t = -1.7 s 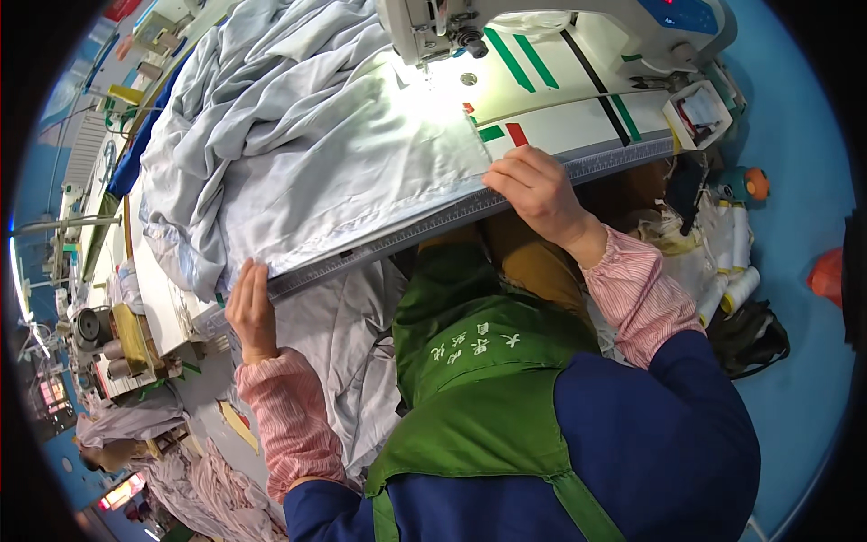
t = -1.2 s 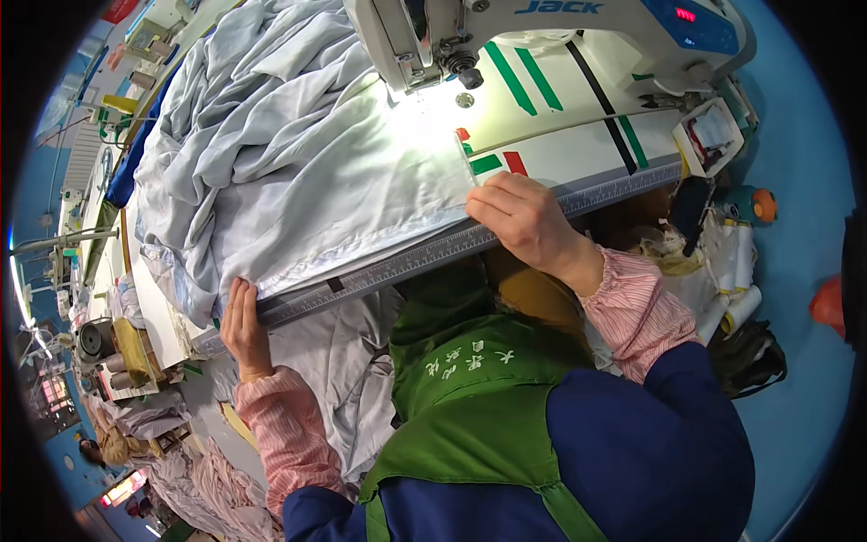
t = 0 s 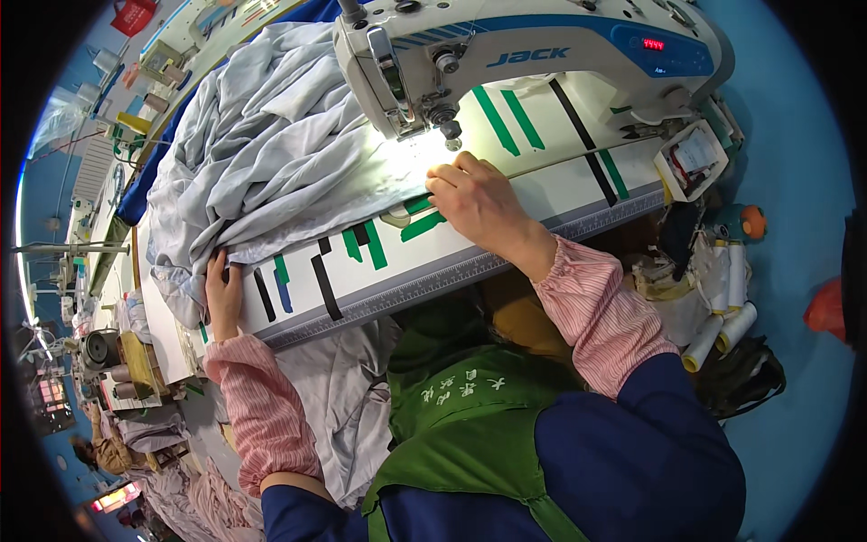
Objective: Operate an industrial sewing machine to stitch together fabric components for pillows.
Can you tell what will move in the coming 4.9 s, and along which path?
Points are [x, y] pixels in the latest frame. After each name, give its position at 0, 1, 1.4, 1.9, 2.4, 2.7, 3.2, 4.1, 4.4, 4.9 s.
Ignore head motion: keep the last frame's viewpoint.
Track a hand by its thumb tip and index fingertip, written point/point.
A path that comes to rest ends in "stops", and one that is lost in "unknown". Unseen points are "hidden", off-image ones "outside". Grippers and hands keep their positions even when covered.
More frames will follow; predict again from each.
left hand: [233, 262]/[223, 248] [374, 207]/[379, 180] [324, 184]/[318, 190] [395, 175]/[400, 165] [389, 175]/[401, 165] stops
right hand: [438, 198]/[434, 184] [464, 179]/[459, 174] [439, 149]/[453, 145] [451, 150]/[461, 146] [468, 137]/[470, 127] [445, 176]/[464, 149] [458, 164]/[483, 130] [460, 162]/[484, 126] [459, 152]/[473, 125] [452, 131]/[457, 129]

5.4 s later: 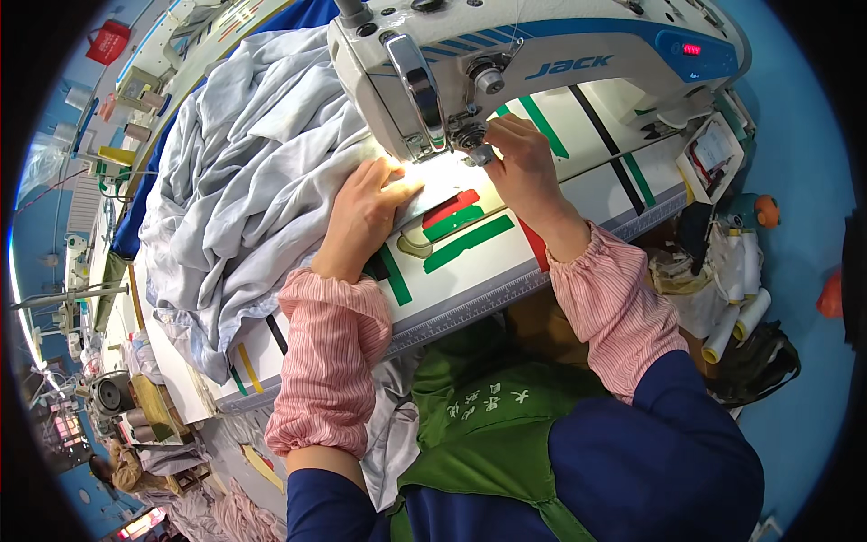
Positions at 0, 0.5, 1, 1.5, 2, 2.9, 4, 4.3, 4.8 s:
light gray fabric cover: [255, 183] [257, 182] [256, 179] [254, 177] [286, 220] [280, 225] [324, 249] [317, 241] [312, 227]
left hand: [397, 200]/[420, 185] [395, 193]/[419, 177] [395, 193]/[418, 174] [386, 185]/[396, 180] [435, 230]/[412, 225] [400, 210]/[418, 191] [521, 330]/[517, 318] [449, 248]/[433, 237] [454, 245]/[453, 206]
right hand: [470, 150]/[473, 146] [467, 186]/[463, 182] [471, 183]/[466, 181] [340, 283]/[326, 266] [544, 288]/[536, 281] [496, 268]/[488, 264] [525, 337]/[521, 332] [522, 346]/[516, 336] [519, 349]/[511, 337]

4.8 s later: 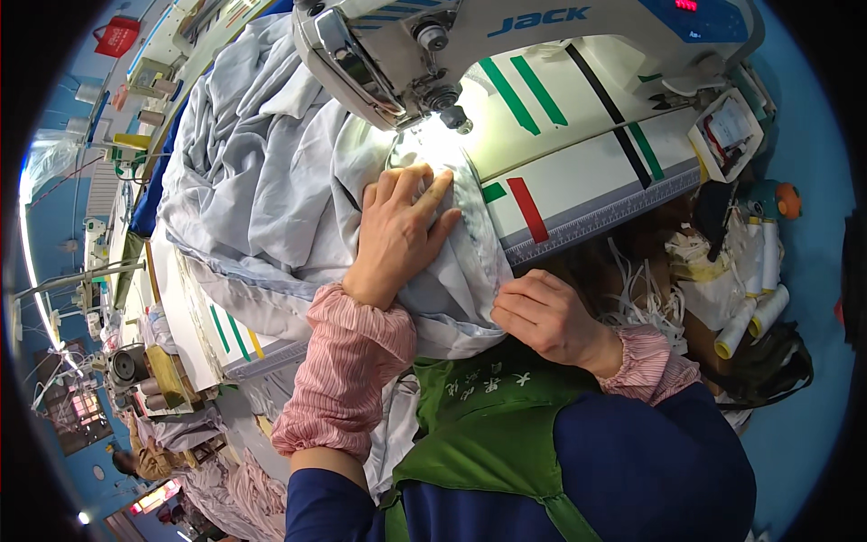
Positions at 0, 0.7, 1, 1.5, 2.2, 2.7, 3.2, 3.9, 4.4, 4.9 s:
light gray fabric cover: [305, 196] [289, 189] [275, 178] [273, 180] [283, 180] [279, 175] [272, 169] [271, 166] [276, 164] [261, 146]
left hand: [449, 214]/[447, 175] [447, 206]/[442, 183] [415, 165]/[413, 152] [428, 182]/[431, 165] [449, 222]/[449, 193] [444, 196]/[442, 165] [435, 175]/[432, 149] [432, 173]/[432, 150] [403, 212]/[407, 196] [356, 168]/[358, 146]
right hand: [511, 324]/[503, 311] [491, 259]/[481, 246] [473, 215]/[460, 207] [472, 199]/[456, 193] [485, 245]/[475, 237] [476, 215]/[472, 206] [467, 193]/[464, 184] [469, 190]/[461, 181] [472, 121]/[480, 124] [474, 151]/[469, 147]

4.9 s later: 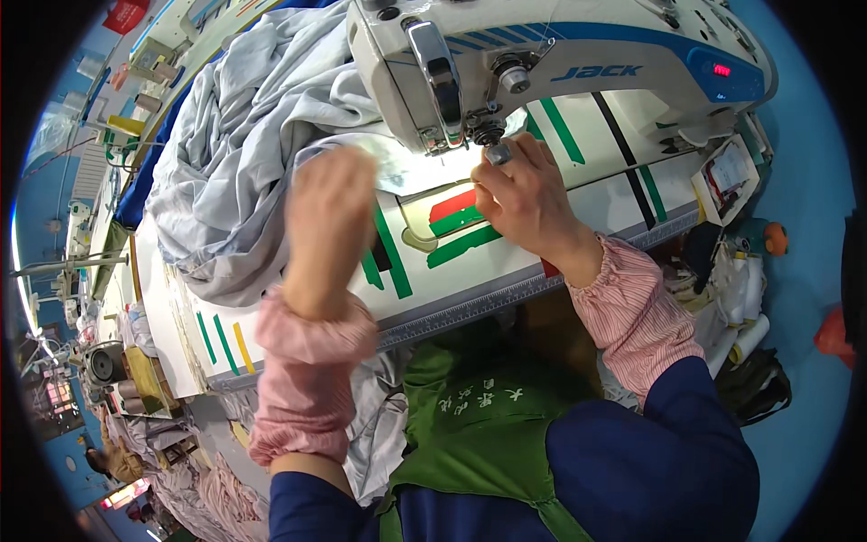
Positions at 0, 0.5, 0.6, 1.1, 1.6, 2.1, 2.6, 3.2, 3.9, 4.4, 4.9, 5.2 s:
light gray fabric cover: [264, 156] [263, 162] [267, 161] [264, 159] [260, 159] [256, 158] [257, 156] [257, 158] [280, 105] [261, 332] [336, 541] [336, 541]
light gray fabric cover: [377, 413] [377, 413] [377, 413] [377, 413] [377, 413] [377, 413] [377, 413] [377, 413] [377, 413] [377, 413] [377, 413] [308, 436]
left hand: [363, 188]/[368, 166] [422, 204]/[428, 180] [422, 204]/[429, 179] [420, 195]/[423, 174] [415, 184]/[412, 172] [417, 185]/[412, 172] [419, 192]/[418, 174] [415, 188]/[412, 174] [269, 116]/[230, 76] [315, 484]/[305, 477] [396, 466]/[391, 463] [376, 394]/[352, 375]
right hand: [486, 182]/[482, 177] [466, 196]/[453, 183] [468, 197]/[455, 184] [463, 192]/[461, 183] [468, 157]/[473, 144] [470, 149]/[469, 138] [472, 146]/[471, 135] [468, 155]/[475, 142] [508, 173]/[506, 157] [514, 132]/[514, 124] [521, 125]/[518, 120] [558, 129]/[554, 127]

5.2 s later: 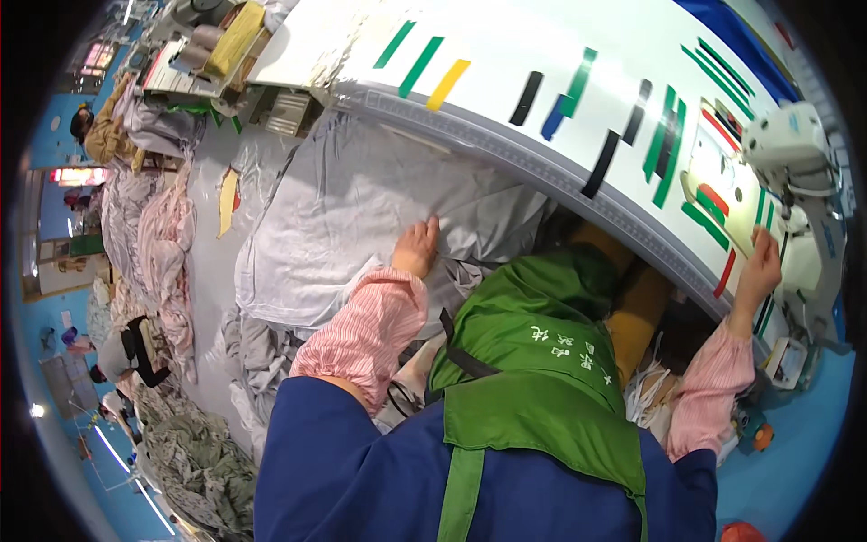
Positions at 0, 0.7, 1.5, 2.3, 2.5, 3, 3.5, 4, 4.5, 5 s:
light gray fabric cover: [366, 224] [357, 252] [397, 236] [399, 238] [395, 247] [387, 253] [391, 251] [393, 249] [397, 245] [416, 241]
left hand: [432, 251]/[433, 217] [371, 228]/[372, 236] [428, 186]/[426, 168] [497, 231]/[494, 221] [476, 242]/[475, 236] [476, 245]/[481, 248] [475, 246]/[479, 245] [471, 248]/[473, 243] [467, 249]/[469, 245] [482, 194]/[482, 194]
right hand: [762, 233]/[757, 229] [511, 290]/[513, 280] [527, 298]/[531, 288] [529, 257]/[540, 236] [499, 257]/[511, 242] [485, 259]/[491, 254] [495, 249]/[495, 245] [501, 251]/[503, 252] [501, 252]/[503, 252] [499, 267]/[503, 267]

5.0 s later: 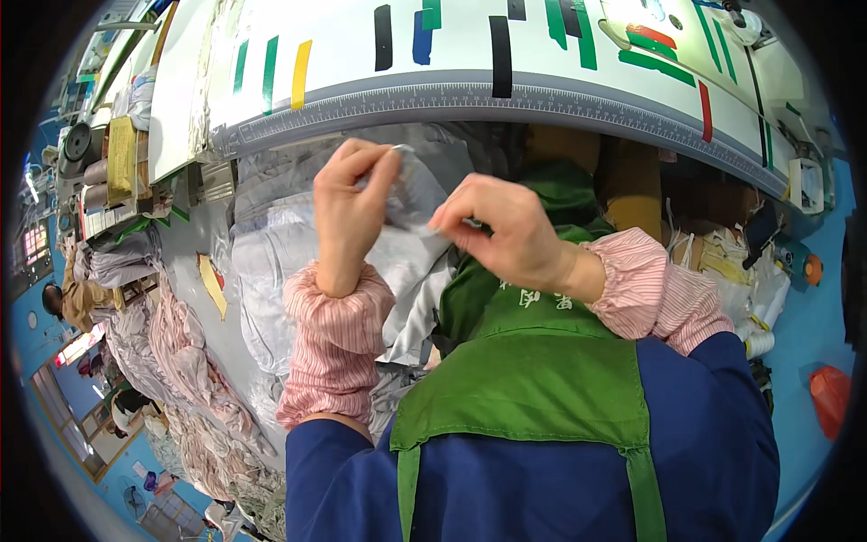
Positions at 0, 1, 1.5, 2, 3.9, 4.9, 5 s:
light gray fabric cover: [325, 257] [328, 262] [404, 269] [440, 242] [447, 235] [465, 231] [449, 240]
left hand: [394, 157]/[395, 156] [441, 194]/[448, 175] [320, 289]/[317, 278] [295, 249]/[290, 227] [297, 195]/[292, 187] [359, 197]/[356, 177] [343, 213]/[339, 189]
right hand: [448, 224]/[450, 222] [454, 195]/[445, 164] [614, 131]/[605, 107] unknown

